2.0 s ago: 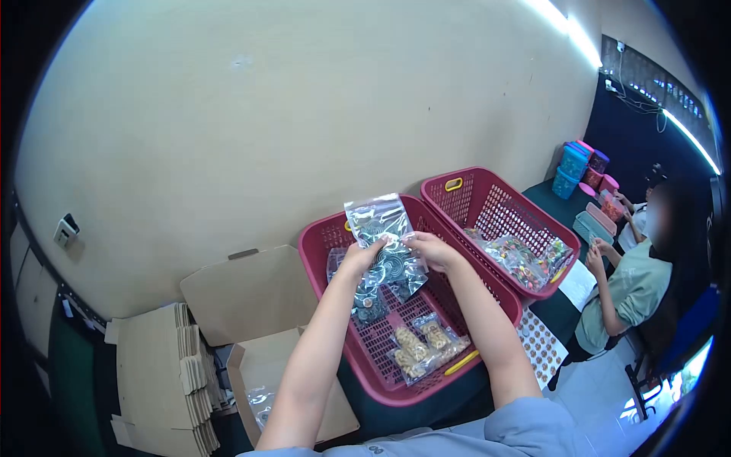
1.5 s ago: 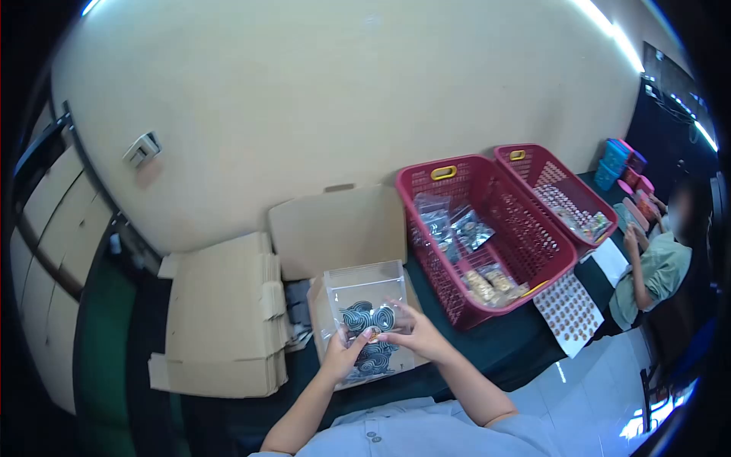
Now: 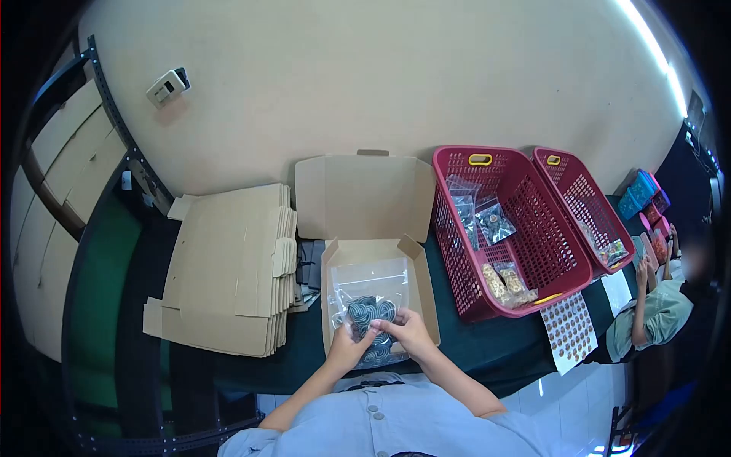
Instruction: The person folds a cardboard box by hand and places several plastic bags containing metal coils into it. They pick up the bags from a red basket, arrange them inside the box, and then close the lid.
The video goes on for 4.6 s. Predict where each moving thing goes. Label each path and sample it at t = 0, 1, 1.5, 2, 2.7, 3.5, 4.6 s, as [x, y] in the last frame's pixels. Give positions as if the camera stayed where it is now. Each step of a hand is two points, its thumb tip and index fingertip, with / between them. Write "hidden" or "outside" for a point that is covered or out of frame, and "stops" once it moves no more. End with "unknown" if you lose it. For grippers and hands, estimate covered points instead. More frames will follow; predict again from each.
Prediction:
clear zip bag of dark coils: [370, 304] [375, 318] [372, 335] [388, 292] [374, 304] [384, 313] [368, 321]
left hand: [375, 328]/[368, 314] [382, 350]/[373, 323] [357, 330]/[366, 327] [357, 320]/[361, 302] [374, 323]/[367, 311] [339, 318]/[326, 293] [338, 314]/[364, 314]
right hand: [378, 321]/[378, 320] [387, 301]/[385, 299] [391, 326]/[386, 329] [404, 298]/[392, 290] [373, 310]/[392, 284] [407, 293]/[395, 296] [398, 296]/[386, 309]

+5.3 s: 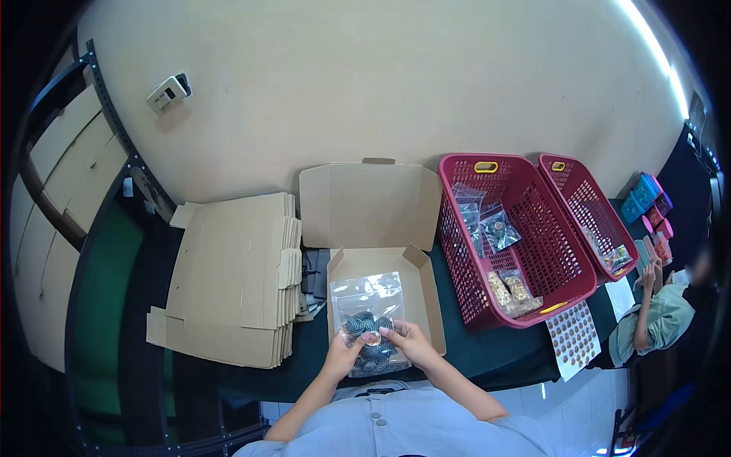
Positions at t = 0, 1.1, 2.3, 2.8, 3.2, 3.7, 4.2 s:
clear zip bag of dark coils: [369, 318] [385, 328] stops
clear zip bag of dark coils: [472, 225] [472, 225] [472, 225] [472, 225] [469, 240] [518, 182] [499, 249]
left hand: [369, 335]/[368, 327] [368, 344]/[347, 328] [495, 241]/[497, 223] [456, 202]/[447, 208] [463, 232]/[457, 234] [507, 190]/[497, 196] [477, 271]/[463, 260]
right hand: [381, 331]/[376, 324] [392, 332]/[397, 325] [525, 230]/[524, 220] [487, 236]/[488, 235] [466, 238]/[470, 240] [520, 180]/[513, 180] [494, 277]/[497, 244]

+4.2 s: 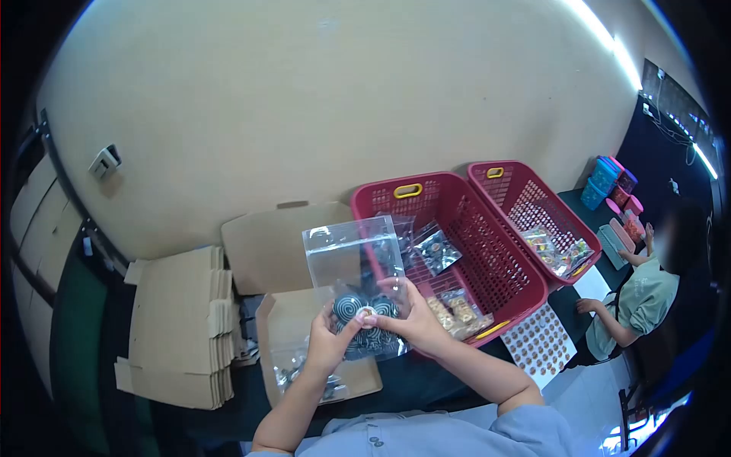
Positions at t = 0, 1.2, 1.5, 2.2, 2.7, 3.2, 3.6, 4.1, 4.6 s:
clear zip bag of dark coils: [361, 295] [278, 366] [278, 367] [275, 380] [271, 386] [259, 368] [275, 380] [265, 375] [263, 351]
left hand: [360, 315]/[351, 302] [290, 386]/[279, 364] [281, 372]/[276, 360] [272, 373]/[273, 372] [251, 378]/[273, 375] [273, 383]/[270, 355] [266, 374]/[278, 368] [244, 364]/[258, 358] [276, 371]/[268, 344]
right hand: [373, 321]/[382, 282] [288, 373]/[298, 357] [288, 374]/[296, 357] [289, 370]/[287, 372] [291, 365]/[284, 371] [270, 373]/[268, 357] [282, 364]/[284, 362] [288, 363]/[282, 364] [275, 362]/[270, 351]

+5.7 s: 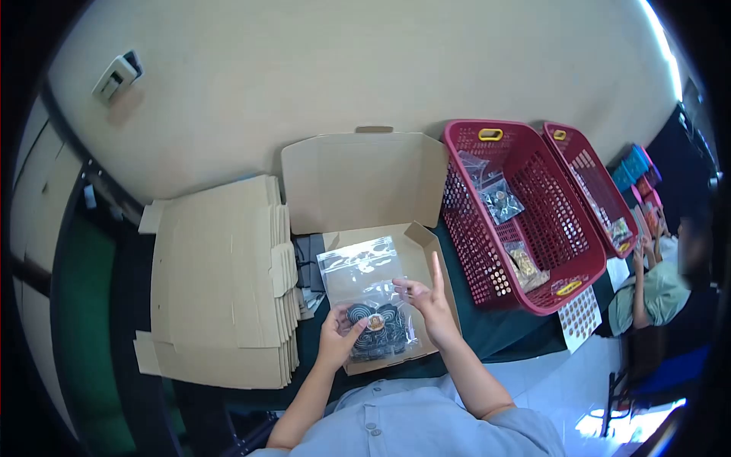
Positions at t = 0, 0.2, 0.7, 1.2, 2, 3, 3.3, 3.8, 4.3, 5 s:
clear zip bag of dark coils: [368, 303] [373, 312] [380, 325] [392, 329] [453, 300] [418, 314] [426, 312] stops
left hand: [367, 323]/[358, 308] [379, 330]/[360, 309] [361, 333]/[360, 327] [369, 333]/[388, 337] [413, 340]/[417, 330] [397, 341]/[400, 323] [388, 334]/[383, 311] [411, 327]/[409, 303] [550, 223]/[552, 206] [488, 198]/[479, 213]
right hand: [418, 285]/[431, 260] [384, 320]/[403, 281] [410, 314]/[404, 310] [418, 329]/[406, 324] [467, 306]/[463, 305] [413, 333]/[419, 313] [400, 327]/[400, 304] [423, 330]/[423, 303] [529, 182]/[528, 181] [500, 200]/[499, 202]

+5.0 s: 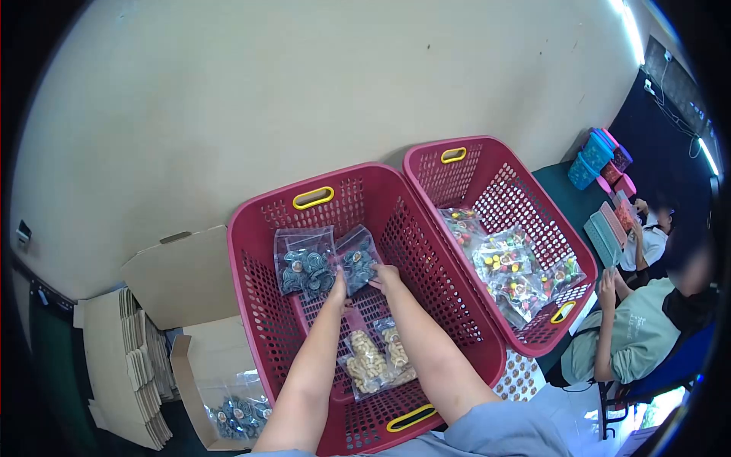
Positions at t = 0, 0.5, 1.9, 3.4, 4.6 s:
clear zip bag of dark coils: [358, 262] [335, 244] [180, 443] [182, 435] [194, 442]
left hand: [345, 270]/[346, 284] [308, 246]/[318, 252] [172, 443]/[173, 433] [193, 449]/[178, 425] [190, 449]/[186, 435]
right hand: [367, 266]/[374, 265] [360, 267]/[353, 262] [178, 444]/[181, 437] [178, 432]/[183, 427] [193, 434]/[195, 431]

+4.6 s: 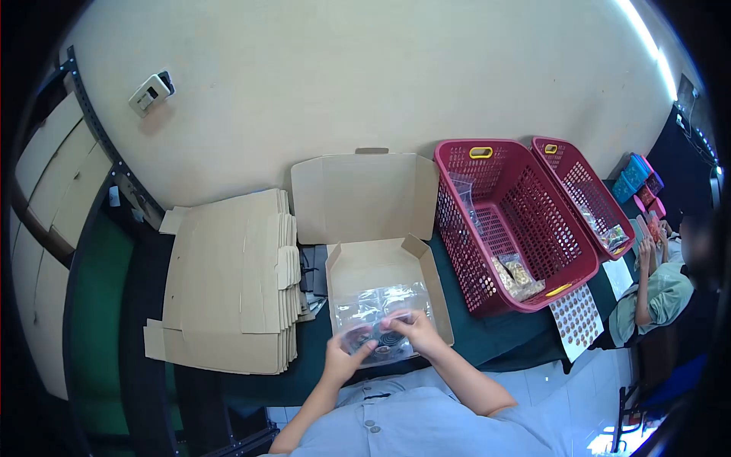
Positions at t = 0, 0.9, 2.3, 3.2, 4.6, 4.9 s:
clear zip bag of dark coils: [380, 334] [373, 312] [387, 314] [388, 311] [364, 324] [382, 310]
left hand: [374, 343]/[367, 328] [389, 350]/[369, 302] [391, 329]/[383, 308] [390, 340]/[382, 314] [347, 326]/[337, 307] [361, 313]/[343, 285]
right hand: [389, 318]/[385, 319] [375, 330]/[373, 306] [389, 321]/[400, 300] [427, 291]/[411, 282] [396, 323]/[383, 320] [402, 323]/[396, 312]

